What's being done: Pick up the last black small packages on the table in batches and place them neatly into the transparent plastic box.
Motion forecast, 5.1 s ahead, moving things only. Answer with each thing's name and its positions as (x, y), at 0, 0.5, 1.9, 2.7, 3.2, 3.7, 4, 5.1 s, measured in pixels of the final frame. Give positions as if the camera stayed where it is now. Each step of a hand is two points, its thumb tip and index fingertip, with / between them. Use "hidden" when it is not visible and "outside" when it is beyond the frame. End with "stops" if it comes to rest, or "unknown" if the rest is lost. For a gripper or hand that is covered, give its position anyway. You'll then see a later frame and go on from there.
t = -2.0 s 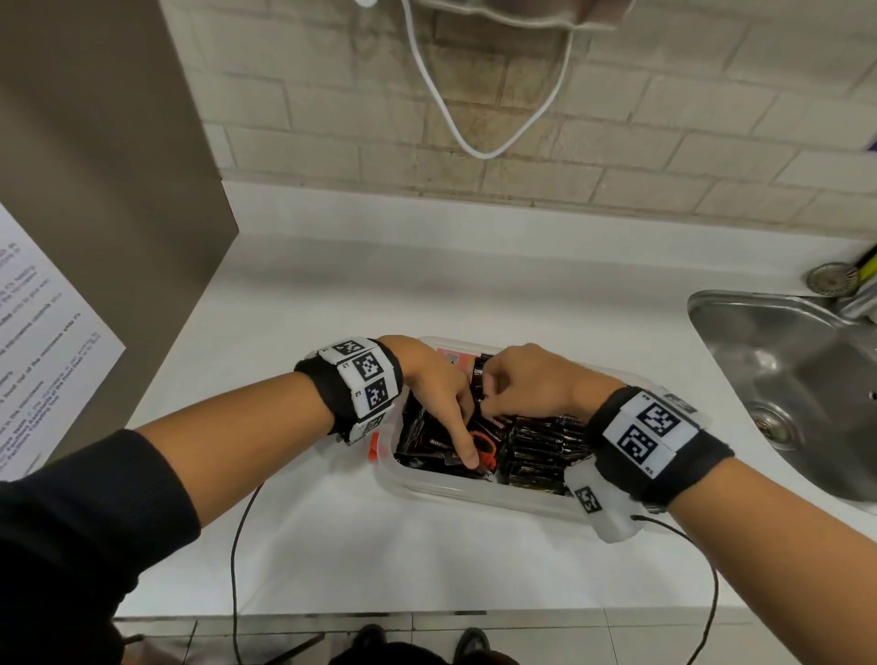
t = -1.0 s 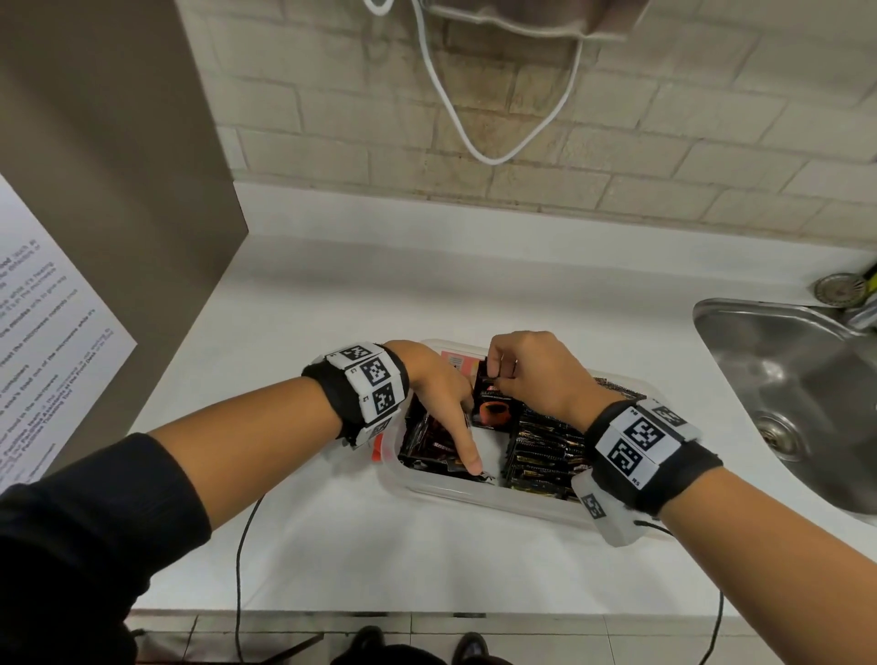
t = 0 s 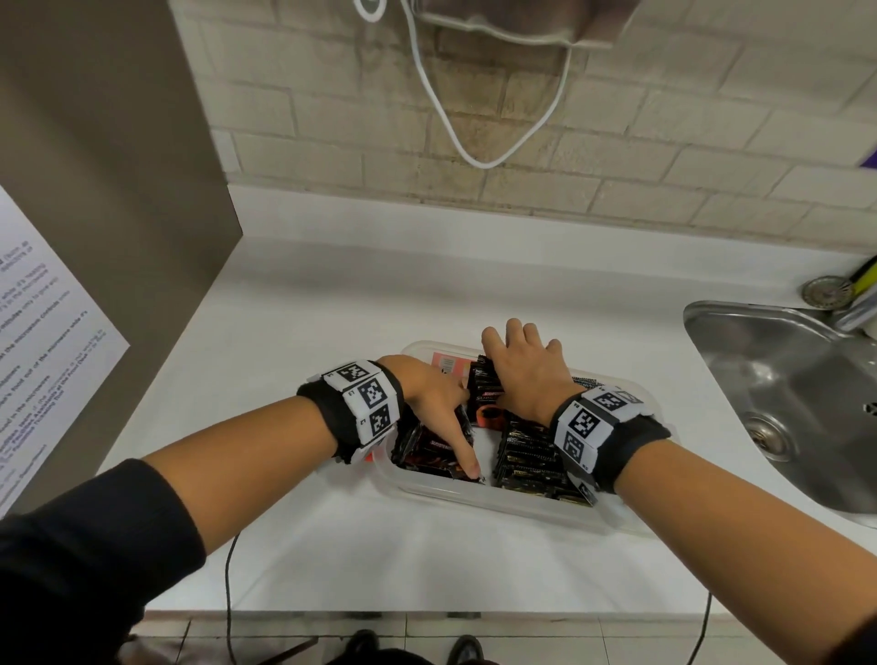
small black coffee sachet: hidden hidden hidden (486, 423) (504, 367) (508, 373) (510, 386) (502, 400)
left hand: (481, 474)/(469, 402) (482, 474)/(470, 392) (507, 453)/(476, 406) (495, 450)/(481, 416) (499, 445)/(474, 421) (500, 445)/(467, 421) (502, 445)/(495, 404) (502, 443)/(491, 410)
right hand: (498, 403)/(491, 338) (486, 419)/(487, 357) (500, 369)/(481, 322) (508, 421)/(500, 413) (528, 353)/(523, 345) (520, 357)/(516, 346) (517, 371)/(513, 361) (509, 394)/(488, 389)

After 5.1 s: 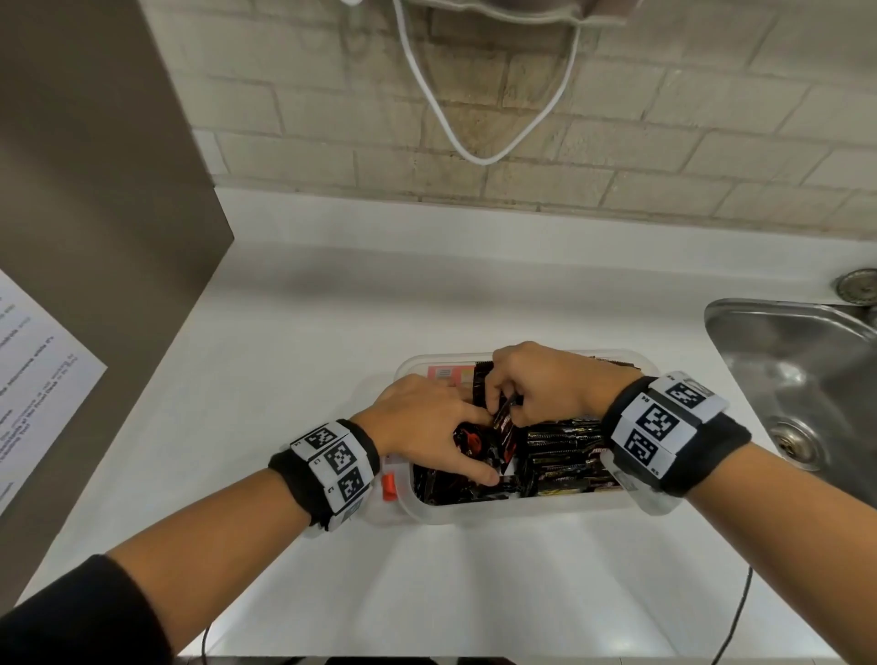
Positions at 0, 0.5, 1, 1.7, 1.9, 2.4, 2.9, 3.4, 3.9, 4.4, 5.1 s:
small black coffee sachet: (504, 422) (495, 394) (493, 410) hidden hidden hidden hidden hidden hidden hidden hidden
small black coffee sachet: hidden hidden hidden (473, 439) (478, 439) (474, 439) (508, 430) (496, 375) (502, 391) (497, 378) (500, 406)
left hand: (503, 475)/(493, 431) (501, 476)/(480, 438) (500, 470)/(481, 433) (498, 475)/(469, 436) (502, 479)/(470, 435) (503, 487)/(463, 444) (504, 490)/(487, 425) (502, 486)/(474, 436) (500, 484)/(474, 437) (503, 482)/(462, 438) (503, 483)/(465, 438)
right hand: (511, 416)/(488, 410) (503, 381)/(509, 372) (498, 411)/(490, 362) (484, 439)/(486, 442) (476, 429)/(484, 438) (479, 447)/(481, 437) (514, 413)/(518, 407) (506, 378)/(497, 375) (514, 400)/(510, 371) (506, 384)/(506, 359) (500, 398)/(503, 377)

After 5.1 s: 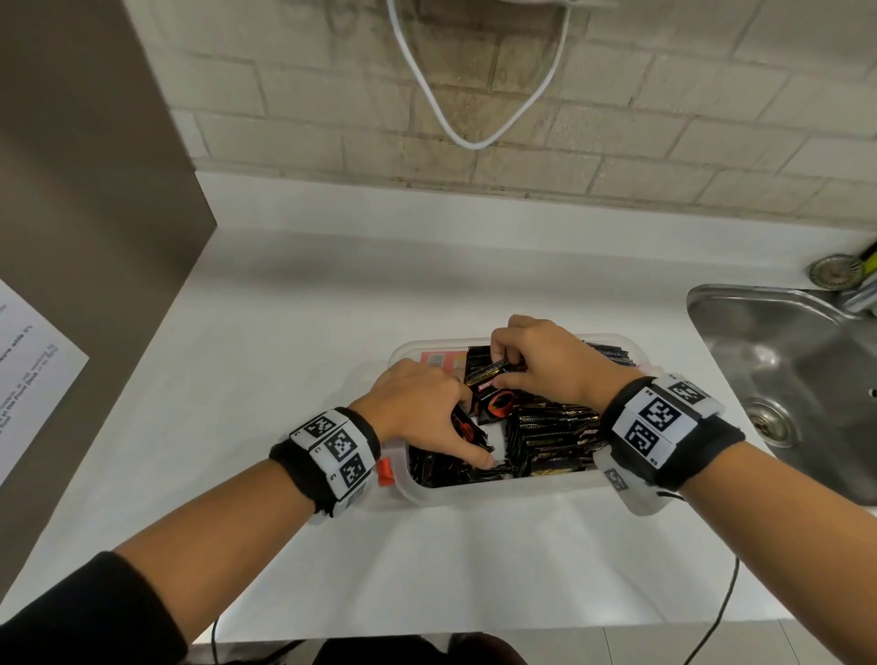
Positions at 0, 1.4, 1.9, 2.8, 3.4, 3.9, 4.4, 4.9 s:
small black coffee sachet: hidden hidden (470, 415) (469, 417) (490, 425) (487, 427) (487, 370) (474, 368)
left hand: (498, 464)/(459, 422) (495, 461)/(452, 424) (492, 459)/(471, 414) (483, 455)/(470, 410) (492, 453)/(473, 422) (497, 431)/(452, 421) (475, 436)/(455, 414) (481, 410)/(459, 421)
right hand: (494, 382)/(496, 361) (480, 394)/(478, 373) (475, 425)/(482, 424) (477, 444)/(495, 431) (505, 431)/(487, 408) (505, 431)/(498, 433) (504, 383)/(525, 383) (484, 379)/(470, 347)

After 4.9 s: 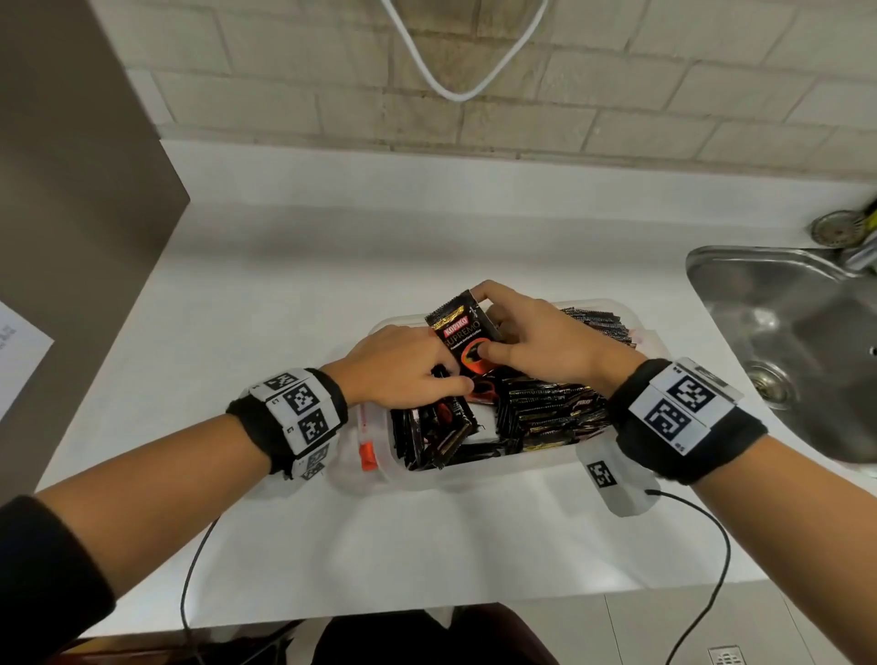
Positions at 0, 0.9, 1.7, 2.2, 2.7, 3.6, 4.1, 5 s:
small black coffee sachet: (466, 336) (478, 373) (494, 366) (494, 366) hidden hidden hidden hidden
left hand: (474, 380)/(452, 393) (465, 388)/(447, 391) (495, 376)/(459, 371) (492, 377)/(451, 367) (478, 373)/(455, 373) (475, 387)/(444, 375) (484, 377)/(455, 366) (482, 369)/(468, 371)
right hand: (477, 348)/(461, 314) (494, 368)/(493, 344) (506, 374)/(505, 283) (501, 381)/(500, 283) (482, 379)/(485, 371) (480, 386)/(488, 381) (484, 387)/(489, 375) (491, 374)/(488, 377)

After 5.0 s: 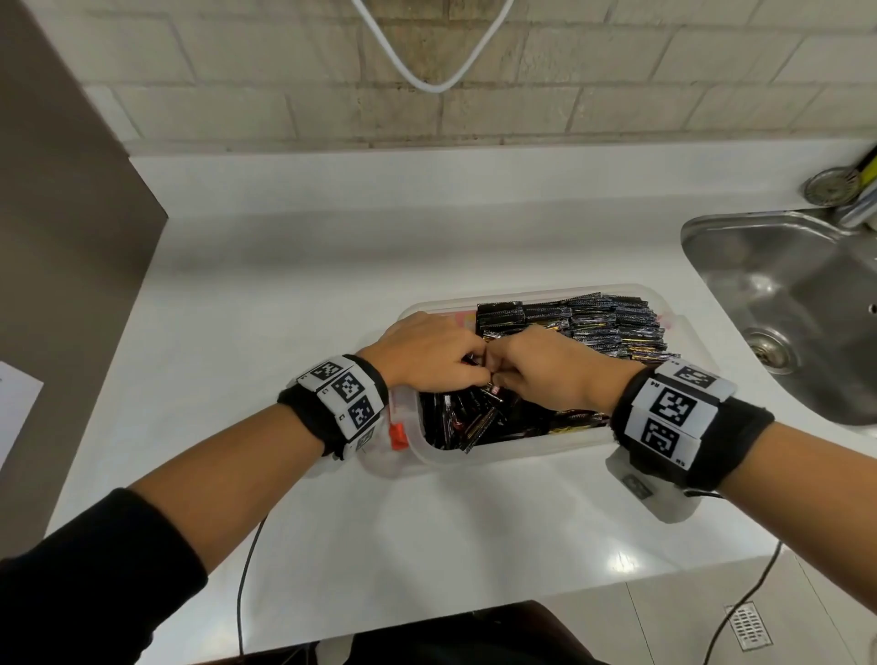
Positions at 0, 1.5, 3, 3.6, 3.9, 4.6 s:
small black coffee sachet: (489, 380) (496, 380) (488, 383) (505, 363) (504, 375) (500, 371)
left hand: (485, 370)/(471, 371) (488, 394)/(455, 377) (503, 396)/(459, 384) (502, 389)/(462, 385) (496, 395)/(449, 380) (493, 389)/(454, 386)
right hand: (494, 374)/(492, 376) (503, 365)/(480, 338) (499, 395)/(500, 393) (520, 369)/(523, 355) (517, 363)/(507, 352) (500, 378)/(489, 288)

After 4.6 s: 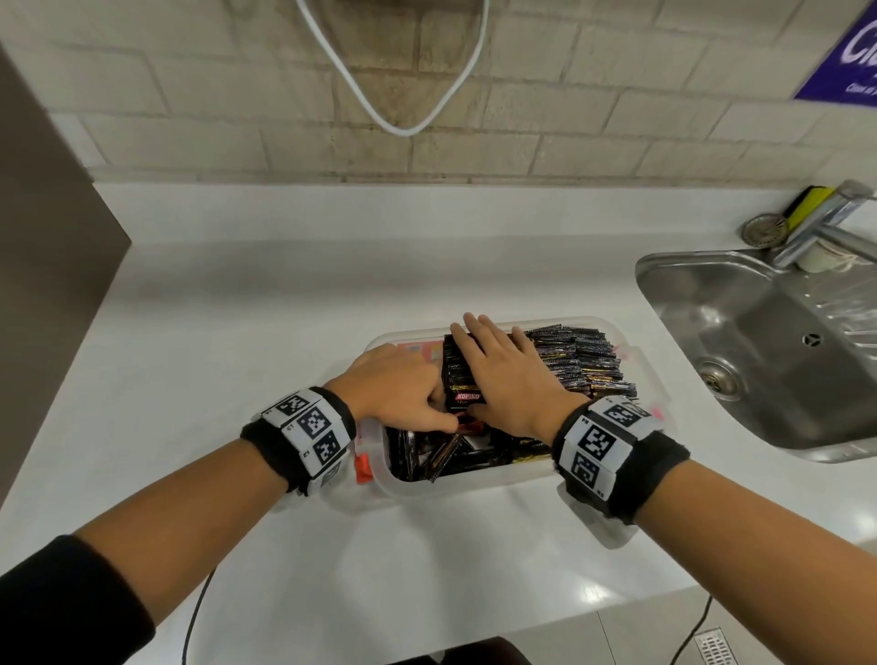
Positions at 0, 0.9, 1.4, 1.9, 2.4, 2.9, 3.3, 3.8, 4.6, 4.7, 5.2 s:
small black coffee sachet: hidden (456, 407) (472, 391) (464, 396) hidden hidden hidden hidden hidden hidden hidden
small black coffee sachet: hidden hidden hidden hidden hidden hidden hidden (450, 418) (450, 405) (452, 406) (485, 386)
left hand: (458, 419)/(421, 416) (454, 420)/(411, 405) (451, 417)/(412, 413) (454, 417)/(426, 419) (450, 416)/(425, 414) (451, 421)/(417, 413) (449, 423)/(428, 417) (447, 395)/(411, 402) (446, 420)/(435, 408) (448, 420)/(432, 409) (475, 414)/(416, 410)
right hand: (466, 408)/(455, 320) (469, 424)/(476, 410) (483, 383)/(454, 355) (477, 406)/(449, 372) (454, 431)/(469, 433) (484, 399)/(479, 388) (481, 413)/(465, 387) (449, 432)/(449, 423) (465, 413)/(462, 408) (471, 415)/(476, 419) (490, 379)/(503, 374)

